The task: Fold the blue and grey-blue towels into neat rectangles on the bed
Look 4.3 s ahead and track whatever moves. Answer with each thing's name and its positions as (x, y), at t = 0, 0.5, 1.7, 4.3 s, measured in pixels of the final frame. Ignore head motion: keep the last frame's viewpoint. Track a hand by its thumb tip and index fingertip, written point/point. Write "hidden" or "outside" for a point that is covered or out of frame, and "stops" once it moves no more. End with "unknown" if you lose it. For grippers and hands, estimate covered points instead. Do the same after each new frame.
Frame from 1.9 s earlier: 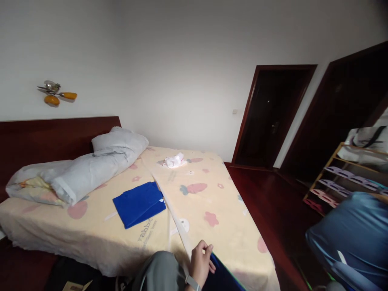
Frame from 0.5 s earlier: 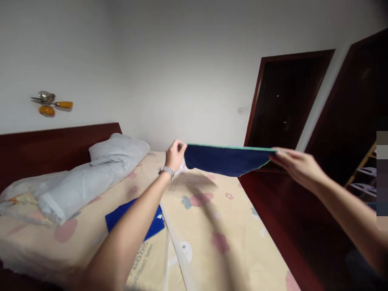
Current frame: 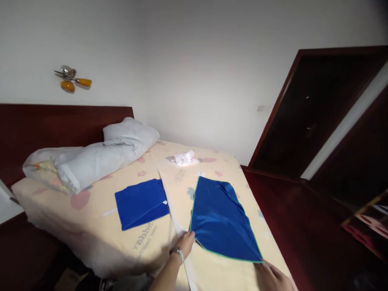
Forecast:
blue towel with green trim: (222, 221) (228, 251) (227, 236) (226, 237)
left hand: (192, 243)/(196, 242) (186, 279)/(190, 277) (190, 246)/(189, 251) (189, 254)/(191, 255)
right hand: (264, 266)/(260, 265) outside (272, 283)/outside unknown

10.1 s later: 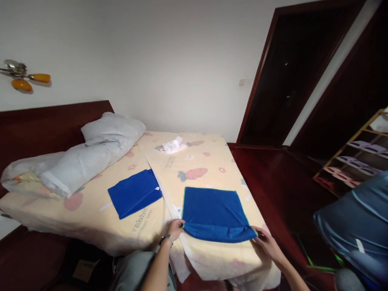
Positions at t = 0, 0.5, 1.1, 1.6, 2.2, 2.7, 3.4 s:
blue towel with green trim: (215, 215) (214, 206) (215, 211) (216, 211) (213, 204) (212, 204) (215, 214)
left hand: (183, 230)/(185, 223) (182, 209)/(182, 218) (185, 217)/(182, 215) (181, 224)/(188, 216) (183, 205)/(185, 208) (187, 204)/(186, 209) (186, 219)/(188, 212)
right hand: (253, 235)/(251, 228) (246, 215)/(247, 221) (248, 223)/(257, 228) (253, 233)/(248, 220) (243, 209)/(244, 214) unknown

